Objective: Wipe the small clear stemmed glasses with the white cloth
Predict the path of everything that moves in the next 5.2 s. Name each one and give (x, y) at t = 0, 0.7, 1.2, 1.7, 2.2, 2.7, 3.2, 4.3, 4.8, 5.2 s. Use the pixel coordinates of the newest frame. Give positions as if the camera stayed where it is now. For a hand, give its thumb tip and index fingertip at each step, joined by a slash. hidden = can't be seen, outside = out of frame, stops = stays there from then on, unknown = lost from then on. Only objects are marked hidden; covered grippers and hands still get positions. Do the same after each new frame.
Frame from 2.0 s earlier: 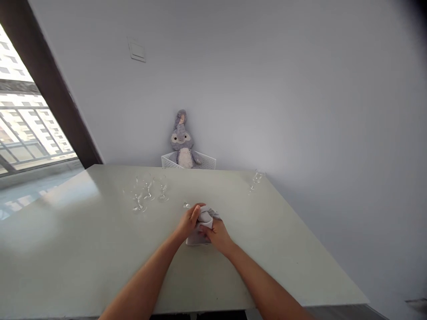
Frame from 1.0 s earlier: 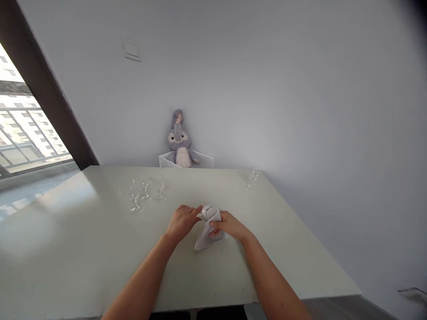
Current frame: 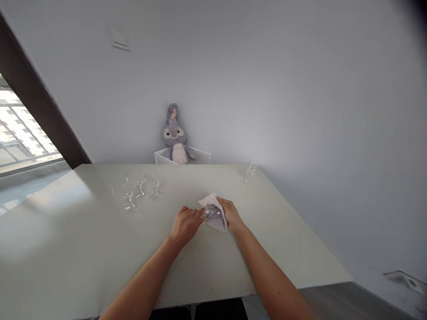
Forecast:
white cloth: (215, 212) (208, 214) (206, 211) (203, 224) (200, 220) (199, 234) (197, 212) (208, 208) (205, 223) (202, 226)
small clear stemmed glass: (210, 213) (206, 201) (205, 200) (198, 200) (191, 207) (190, 207) (184, 205) (186, 214) (188, 218) (175, 207)
left hand: (205, 219)/(205, 210) (200, 219)/(203, 205) (202, 222)/(208, 215) (188, 200)/(194, 198) (194, 204)/(194, 201) (185, 201)/(191, 199) (186, 202)/(184, 198) (197, 221)/(181, 205) (203, 228)/(185, 206) (183, 210)/(168, 198)
right hand: (219, 197)/(214, 205) (212, 205)/(206, 197) (204, 210)/(205, 203) (204, 209)/(201, 215) (196, 220)/(197, 219) (200, 218)/(194, 229) (197, 220)/(197, 217) (203, 210)/(205, 208) (198, 214)/(196, 220) (195, 221)/(197, 221)

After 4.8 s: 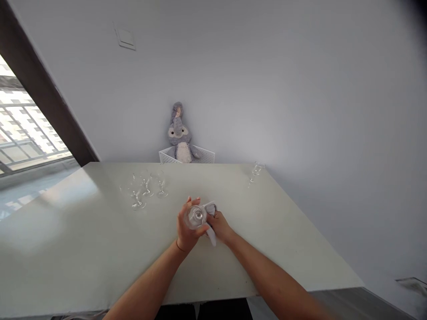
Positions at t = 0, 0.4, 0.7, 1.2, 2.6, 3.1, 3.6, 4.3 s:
white cloth: (210, 222) (207, 225) (204, 226) (217, 228) (214, 223) (206, 218) (199, 214) (219, 215)
small clear stemmed glass: (195, 217) (182, 206) (180, 208) (221, 201) (256, 176) (255, 179) stops
small clear stemmed glass: (162, 185) (162, 185) (162, 185) (162, 185) (162, 185) (162, 185) (161, 187) (184, 188)
left hand: (209, 227)/(191, 205) (190, 209)/(175, 196) (195, 212)/(174, 199) (216, 222)/(208, 201) (210, 217)/(208, 203) (200, 205)/(201, 200) (153, 189)/(160, 186) (176, 187)/(179, 190)
right hand: (204, 213)/(201, 218) (200, 220)/(202, 220) (206, 218)/(203, 214) (212, 206)/(212, 206) (257, 184)/(257, 182) (202, 219)/(204, 211) (199, 221)/(203, 214) (226, 199)/(223, 200)

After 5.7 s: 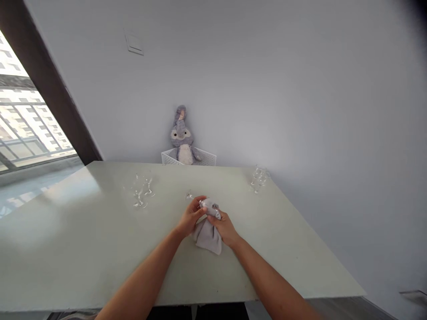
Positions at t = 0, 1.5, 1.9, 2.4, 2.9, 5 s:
white cloth: (209, 230) (225, 219) (235, 228) (225, 221) (222, 227) (202, 212)
small clear stemmed glass: (205, 205) (213, 205) (218, 217) (213, 212) (214, 210) (209, 196)
left hand: (206, 209)/(206, 199) (210, 213)/(208, 204) (213, 221)/(210, 236) (208, 217)/(206, 227) (207, 215)/(207, 215) (205, 214)/(207, 211)
right hand: (209, 215)/(207, 209) (217, 214)/(216, 213) (236, 231)/(228, 226) (223, 226)/(220, 221) (217, 223)/(215, 218) (205, 203)/(207, 196)

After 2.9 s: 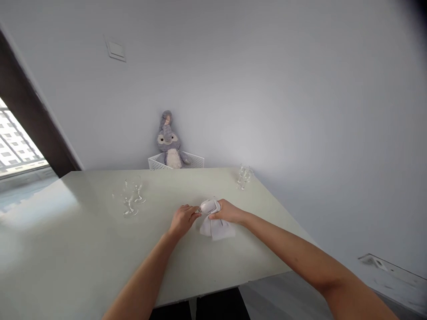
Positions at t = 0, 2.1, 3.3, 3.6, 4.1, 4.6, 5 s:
white cloth: (216, 222) (195, 211) (190, 222) (201, 213) (202, 212) (196, 218) (199, 228)
small clear stemmed glass: (207, 208) (201, 196) (187, 203) (185, 200) (191, 201) (170, 196) (199, 205)
left hand: (201, 214)/(200, 214) (199, 213)/(201, 210) (184, 198)/(189, 202) (180, 196)/(186, 196) (199, 208)/(186, 194) (176, 195)/(162, 190) (204, 216)/(200, 198)
right hand: (210, 218)/(208, 214) (198, 202)/(199, 196) (197, 224)/(191, 219) (205, 205)/(201, 204) (203, 204)/(197, 204) (198, 217)/(195, 215) (195, 220)/(194, 221)

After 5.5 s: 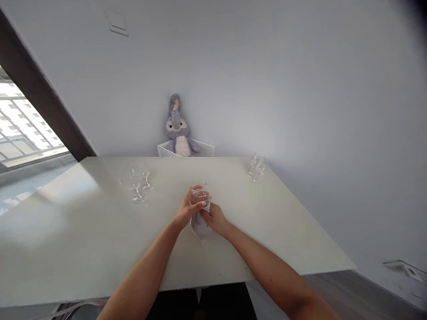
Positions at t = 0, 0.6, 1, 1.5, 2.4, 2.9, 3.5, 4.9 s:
white cloth: (201, 223) (202, 220) (206, 224) (219, 198) (218, 202) (218, 199) (225, 188) (200, 221)
small clear stemmed glass: (202, 198) (193, 194) (193, 198) (199, 188) (212, 205) (205, 193) (194, 183) (245, 178)
left hand: (204, 202)/(202, 188) (200, 198)/(188, 185) (207, 200)/(206, 198) (190, 194)/(191, 197) (211, 213)/(211, 203) (201, 199)/(200, 188) (195, 192)/(194, 189) (203, 201)/(205, 194)
right hand: (201, 210)/(199, 212) (204, 202)/(201, 199) (202, 203)/(199, 202) (223, 189)/(223, 192) (218, 202)/(214, 201) (222, 189)/(220, 188) (231, 185)/(229, 181) (240, 184)/(239, 184)

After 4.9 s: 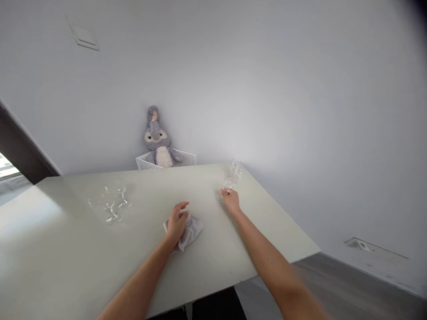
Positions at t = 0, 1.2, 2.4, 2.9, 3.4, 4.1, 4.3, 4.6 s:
white cloth: (187, 232) (187, 232) (187, 232) (187, 232) (187, 232) (191, 230) (204, 224) (202, 210)
small clear stemmed glass: (226, 183) (232, 180) (240, 182) stops
small clear stemmed glass: (111, 209) (111, 209) (111, 209) (111, 209) (108, 212) (122, 201) (150, 192) (181, 192)
left hand: (186, 211)/(188, 204) (187, 212)/(190, 208) (151, 208)/(146, 204) (99, 220)/(113, 214) (93, 216)/(106, 210) (113, 204)/(122, 204) (142, 195)/(145, 193) (174, 195)/(172, 188)

